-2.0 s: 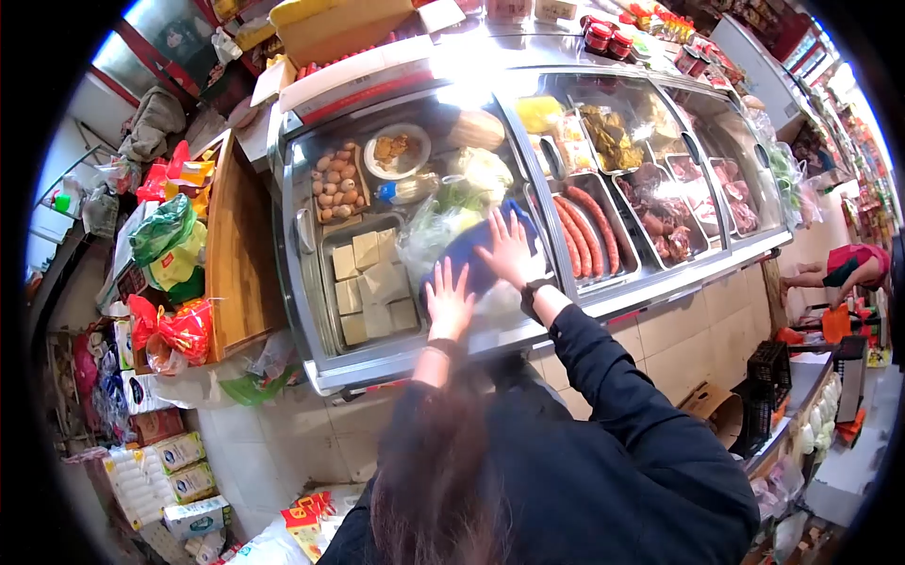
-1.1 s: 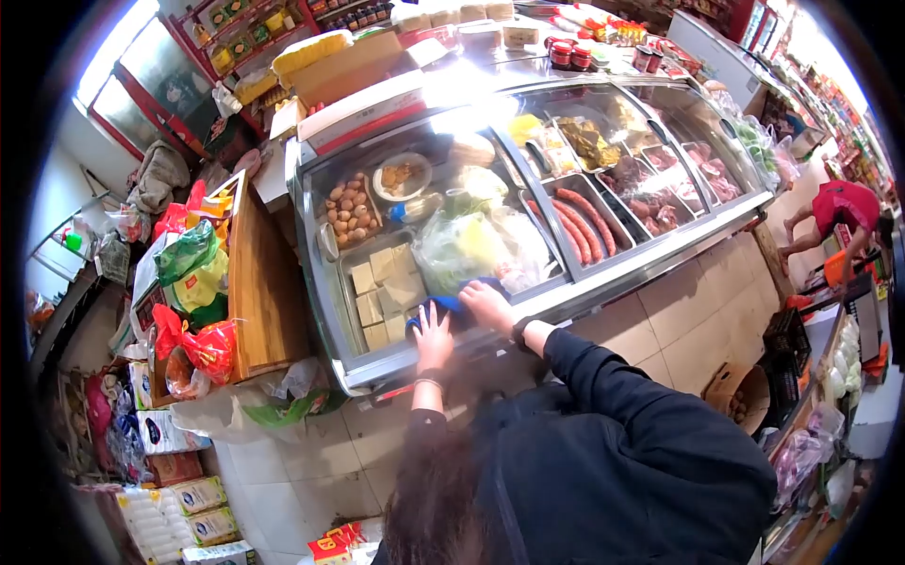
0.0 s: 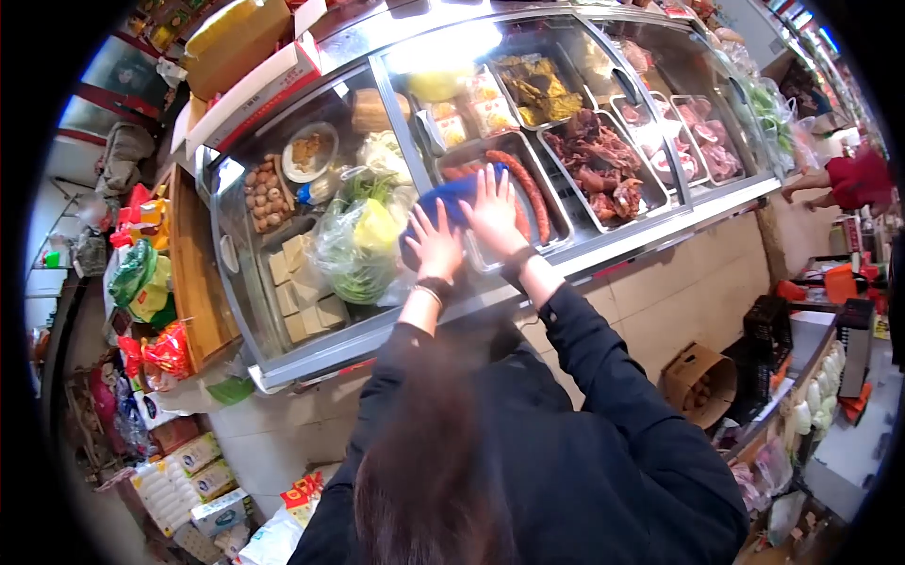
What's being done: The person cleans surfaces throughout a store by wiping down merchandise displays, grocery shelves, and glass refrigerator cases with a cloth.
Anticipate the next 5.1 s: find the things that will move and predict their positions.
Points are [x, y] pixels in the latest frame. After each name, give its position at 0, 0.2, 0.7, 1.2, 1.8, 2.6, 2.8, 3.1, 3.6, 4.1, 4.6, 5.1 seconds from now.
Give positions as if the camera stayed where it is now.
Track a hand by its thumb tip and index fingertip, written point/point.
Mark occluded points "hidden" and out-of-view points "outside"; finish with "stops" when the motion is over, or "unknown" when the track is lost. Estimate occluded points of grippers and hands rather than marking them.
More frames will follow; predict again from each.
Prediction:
blue cleaning cloth: [452, 205] [444, 190] [430, 191] [532, 169] [639, 171] [491, 244] [497, 247] [542, 174] [571, 73] [556, 48] [471, 55] [398, 92]
left hand: [460, 230]/[437, 199] [456, 212]/[431, 184] [455, 213]/[431, 183] [566, 192]/[544, 161] [652, 205]/[652, 175] [516, 277]/[504, 255] [520, 275]/[510, 251] [563, 215]/[551, 185] [585, 94]/[575, 71] [584, 59]/[563, 42] [508, 62]/[480, 50] [437, 98]/[413, 91]
right hand: [461, 204]/[483, 170] [450, 189]/[472, 153] [438, 184]/[457, 149] [555, 157]/[558, 122] [652, 179]/[672, 157] [508, 242]/[499, 204] [522, 244]/[510, 204] [561, 175]/[566, 137] [581, 66]/[594, 48] [562, 41]/[574, 25] [471, 40]/[480, 23] [398, 86]/[384, 73]

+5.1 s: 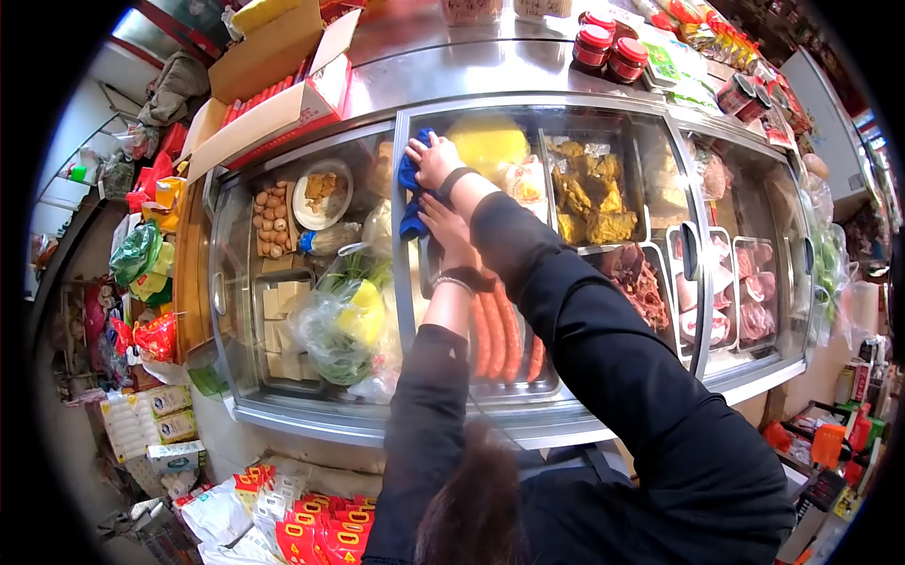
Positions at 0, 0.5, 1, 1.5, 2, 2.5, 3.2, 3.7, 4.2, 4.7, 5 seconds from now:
blue cleaning cloth: [413, 184] [448, 261] [531, 368] [597, 415] [650, 405] [706, 390] [776, 355] [794, 329] [793, 316] [734, 341] [715, 340]
left hand: [456, 207]/[430, 190] [502, 286]/[469, 269] [569, 407]/[545, 377] [585, 451]/[592, 426] [636, 437]/[643, 412] [697, 420]/[704, 395] [774, 384]/[781, 364] [793, 359]/[796, 340] [795, 344]/[794, 326] [744, 370]/[736, 353] [726, 363]/[720, 345]
right hand: [416, 175]/[405, 147] [455, 253]/[435, 224] [548, 377]/[548, 345] [609, 423]/[638, 404] [663, 413]/[686, 393] [713, 390]/[732, 373] [782, 359]/[796, 348] [802, 319]/[810, 302] [799, 301]/[805, 280] [733, 327]/[739, 292] [712, 325]/[715, 287]

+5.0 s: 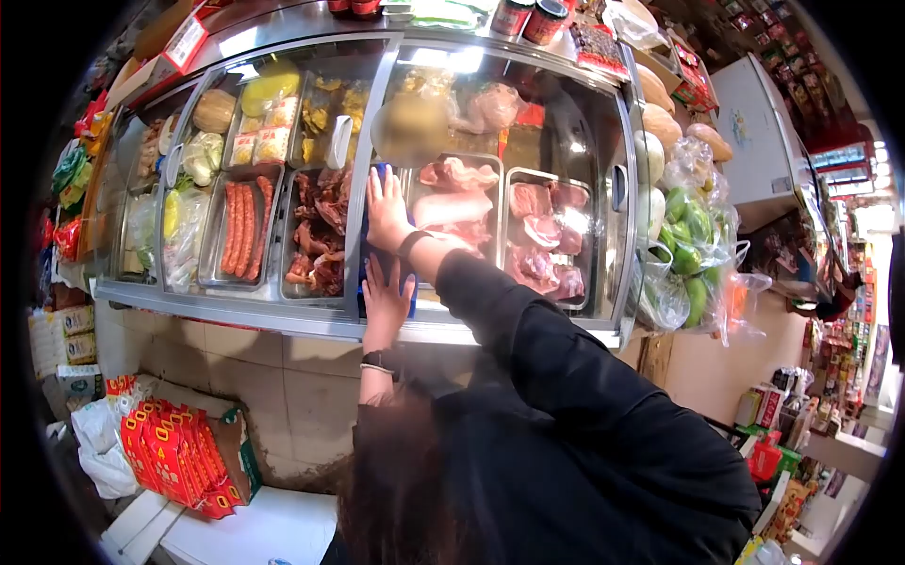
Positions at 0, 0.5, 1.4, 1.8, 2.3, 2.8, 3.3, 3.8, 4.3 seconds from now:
blue cleaning cloth: [379, 243] [465, 209] [575, 170] [570, 145] [406, 96] [405, 83] [538, 109] [586, 165] [580, 229]
left hand: [411, 281]/[395, 254] [491, 254]/[479, 222] [598, 215]/[597, 184] [588, 184]/[587, 156] [433, 136]/[427, 107] [435, 109]/[422, 88] [559, 140]/[556, 116] [601, 203]/[599, 182] [574, 279]/[587, 248]
right hand: [372, 223]/[371, 178] [481, 171]/[489, 146] [585, 156]/[606, 133] [583, 130]/[600, 113] [416, 73]/[422, 57] [417, 62]/[419, 49] [559, 96]/[567, 80] [606, 151]/[620, 140] [612, 229]/[626, 221]

